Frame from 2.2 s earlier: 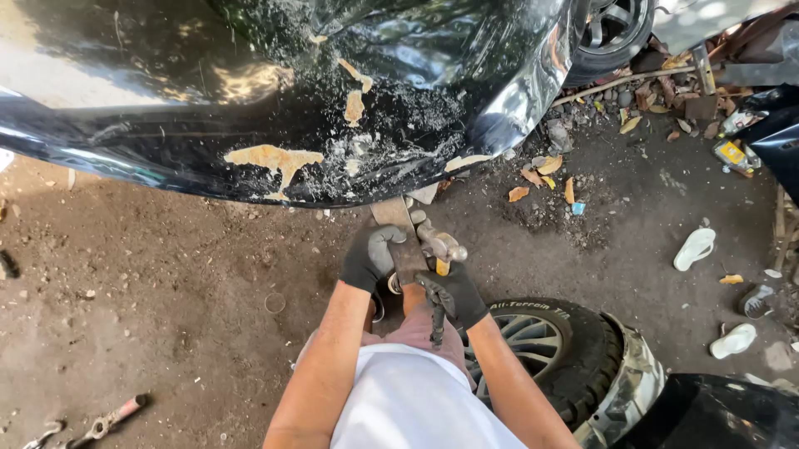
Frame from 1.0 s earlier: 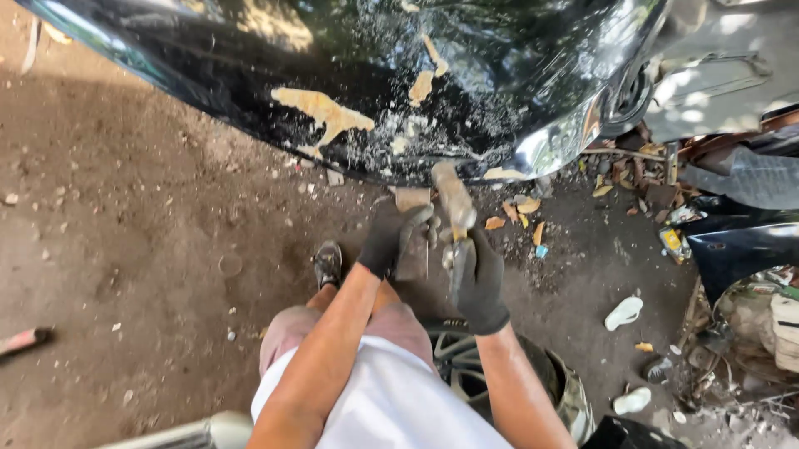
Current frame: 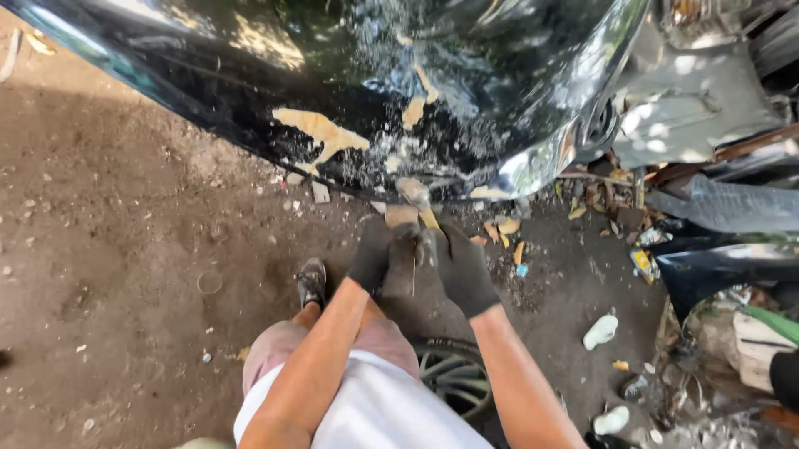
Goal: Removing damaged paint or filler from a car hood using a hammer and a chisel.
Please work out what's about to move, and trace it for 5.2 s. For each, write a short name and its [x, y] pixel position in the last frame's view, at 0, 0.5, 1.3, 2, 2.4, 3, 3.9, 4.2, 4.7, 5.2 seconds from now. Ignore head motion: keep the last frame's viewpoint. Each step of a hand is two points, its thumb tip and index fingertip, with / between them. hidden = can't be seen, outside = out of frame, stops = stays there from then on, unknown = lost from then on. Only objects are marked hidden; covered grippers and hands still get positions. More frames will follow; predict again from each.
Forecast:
ball-peen hammer with yellow and black handle: [428, 218] [449, 198] [429, 212] [438, 222] [435, 241] [473, 252] [444, 243] [444, 242] [432, 223] [424, 220]
flat rusty metal chisel bar: [402, 239] [398, 233] [399, 227] [397, 225] [395, 225] [403, 245] [404, 247] [407, 243] [394, 238] [385, 236]
left hand: [411, 224]/[413, 234] [410, 227]/[415, 227] [412, 222]/[416, 219] [412, 225]/[407, 216] [409, 227]/[413, 224] [408, 233]/[418, 214] [412, 237]/[421, 230] [411, 237]/[415, 239] [400, 219]/[409, 224] [393, 226]/[395, 229]
right hand: [440, 234]/[435, 227] [461, 212]/[458, 203] [442, 224]/[436, 206] [449, 238]/[443, 227] [438, 244]/[434, 244] [480, 259]/[459, 267] [449, 252]/[440, 243] [448, 251]/[439, 247] [442, 236]/[435, 232] [433, 234]/[422, 239]

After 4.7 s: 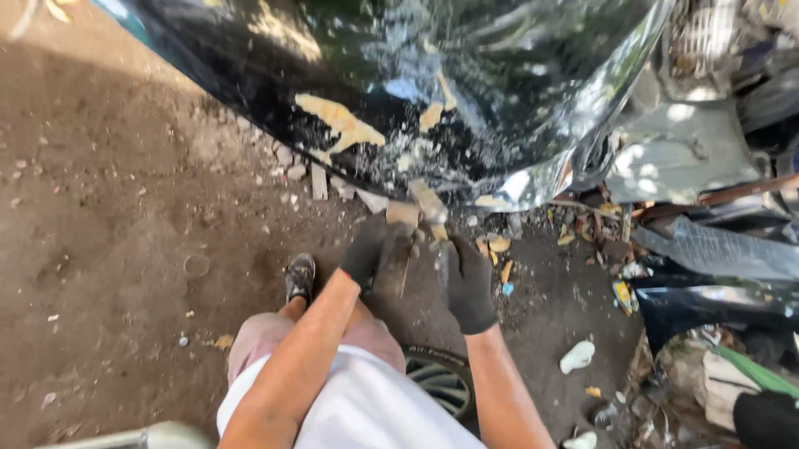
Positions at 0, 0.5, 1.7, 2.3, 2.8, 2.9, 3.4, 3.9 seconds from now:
ball-peen hammer with yellow and black handle: [438, 231] [430, 228] [444, 229] [432, 245] [439, 233] [433, 238] [439, 224] [429, 213]
flat rusty metal chisel bar: [397, 244] [389, 241] [385, 244] [382, 243] [380, 243] [381, 249] stops
left hand: [404, 227]/[412, 232] [399, 232]/[399, 235] [396, 233]/[400, 246] [391, 234]/[392, 244] [389, 230]/[395, 232] [393, 236]/[397, 248] [390, 235]/[393, 247] [389, 240]/[395, 239]
right hand: [447, 243]/[440, 241] [437, 242]/[426, 246] [451, 241]/[435, 253] [436, 255]/[424, 256] [445, 246]/[431, 250] [435, 249]/[429, 248] [447, 236]/[431, 247] [437, 228]/[427, 244]

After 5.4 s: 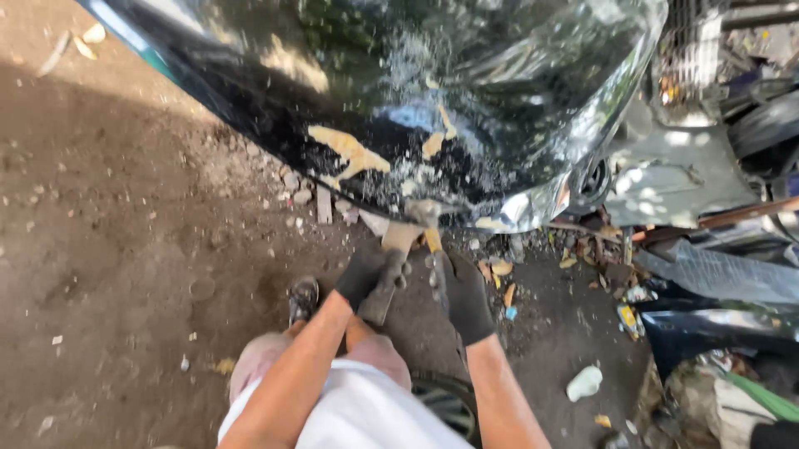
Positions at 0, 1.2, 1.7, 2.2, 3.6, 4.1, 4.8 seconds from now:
ball-peen hammer with yellow and black handle: [433, 238] [490, 222] [462, 214] [445, 219] [400, 231] [390, 214] [388, 216]
flat rusty metal chisel bar: [391, 264] [395, 231] [391, 226] [389, 224] [379, 223] [375, 222] [372, 216]
left hand: [400, 252]/[409, 248] [411, 243]/[379, 223] [406, 238]/[377, 219] [399, 230]/[384, 210] [376, 215]/[373, 213] [381, 219]/[376, 215] [388, 227]/[364, 206]
right hand: [438, 255]/[429, 265] [499, 235]/[490, 236] [473, 227]/[467, 220] [460, 230]/[448, 214] [421, 239]/[403, 219] [408, 218]/[397, 206] [406, 225]/[391, 207]

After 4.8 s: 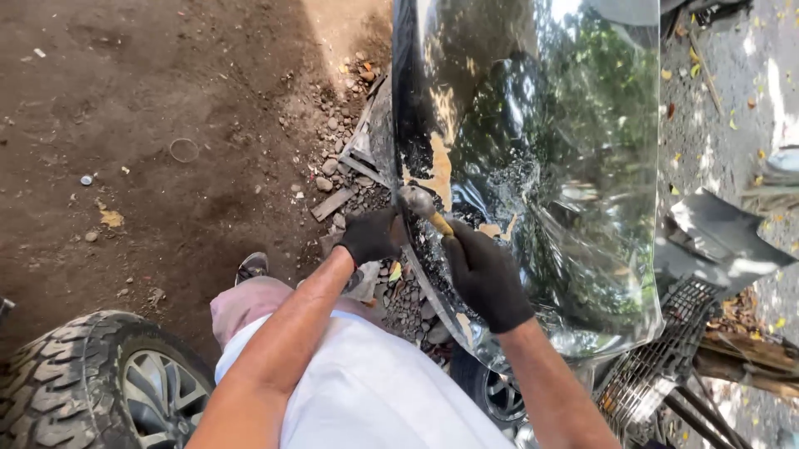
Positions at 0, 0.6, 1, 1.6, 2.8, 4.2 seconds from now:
ball-peen hammer with yellow and black handle: [441, 223] [459, 220] [452, 281] [350, 250] [340, 202] [420, 195]
flat rusty metal chisel bar: [395, 231] [387, 216] hidden hidden [365, 210] [375, 210]
left hand: [397, 249]/[396, 220] [396, 212]/[391, 200] [396, 216]/[396, 189] [409, 218]/[411, 192] [348, 201]/[352, 191] [354, 190]/[354, 202]
right hand: [447, 241]/[448, 222] [466, 239]/[468, 224] [434, 291]/[438, 293] [339, 253]/[342, 244] [341, 214]/[343, 237] [432, 212]/[429, 191]

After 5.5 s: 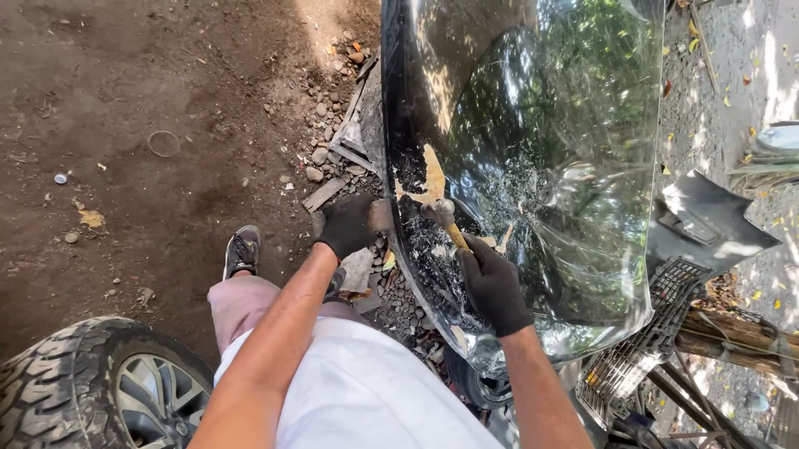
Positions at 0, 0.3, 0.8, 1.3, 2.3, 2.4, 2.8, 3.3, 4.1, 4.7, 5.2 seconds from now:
ball-peen hammer with yellow and black handle: [456, 236] [448, 222] [410, 203] [418, 216] [450, 230] [441, 234] [428, 231] [400, 308] [375, 290] [323, 300] [331, 209]
flat rusty metal chisel bar: [372, 216] [371, 207] [368, 206] [365, 201] [371, 211] [372, 210] [373, 212] [368, 216] [358, 204] [327, 202] [345, 171]
left hand: [371, 225]/[370, 211] [368, 216]/[369, 200] [371, 217]/[368, 200] [367, 209]/[367, 195] [372, 228]/[368, 206] [372, 226]/[367, 206] [374, 229]/[372, 195] [370, 241]/[363, 211] [358, 226]/[368, 203] [344, 208]/[352, 208] [360, 172]/[374, 187]
right hand: [462, 253]/[464, 236] [453, 240]/[455, 216] [417, 222]/[417, 200] [422, 235]/[426, 210] [454, 247]/[455, 227] [442, 248]/[444, 227] [433, 245]/[434, 228] [402, 326]/[403, 317] [365, 300]/[368, 296] [308, 307]/[314, 309] [316, 208]/[324, 212]

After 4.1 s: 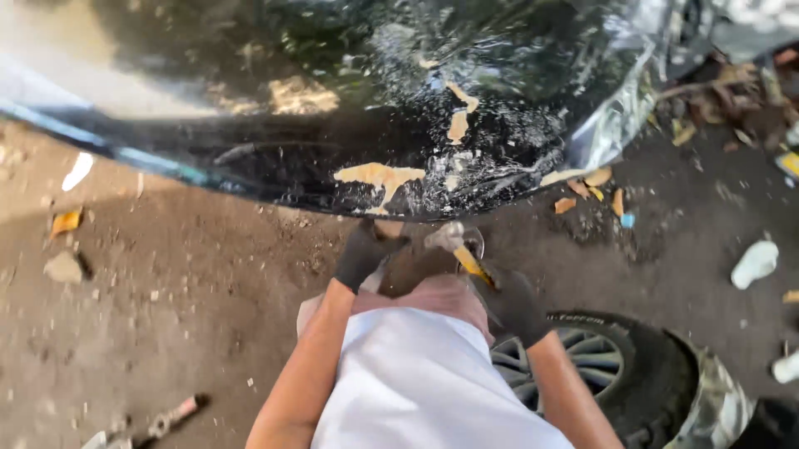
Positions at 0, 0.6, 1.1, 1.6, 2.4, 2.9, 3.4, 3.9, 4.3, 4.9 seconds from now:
ball-peen hammer with yellow and black handle: [468, 262] [459, 315] [378, 296] [352, 265] [383, 269] [389, 299] [398, 303] [392, 314] [396, 306] [397, 276]
flat rusty metal chisel bar: [387, 233] [378, 267] [350, 258] [337, 262] [368, 259] [363, 262] [368, 257] [375, 288] [371, 280] [365, 255]
left hand: [406, 242]/[389, 218] [386, 253]/[389, 241] [353, 244]/[370, 229] [344, 254]/[347, 253] [364, 241]/[370, 245] [369, 244]/[377, 241] [369, 246]/[376, 235] [393, 287]/[403, 275] [381, 253]/[400, 256] [369, 242]/[376, 220]
right hand: [473, 279]/[472, 268] [458, 335]/[464, 323] [374, 314]/[380, 301] [355, 273]/[358, 267] [382, 279]/[386, 269] [375, 306]/[373, 301] [392, 299]/[384, 297] [384, 312]/[381, 307] [374, 320]/[380, 299] [380, 285]/[384, 286]

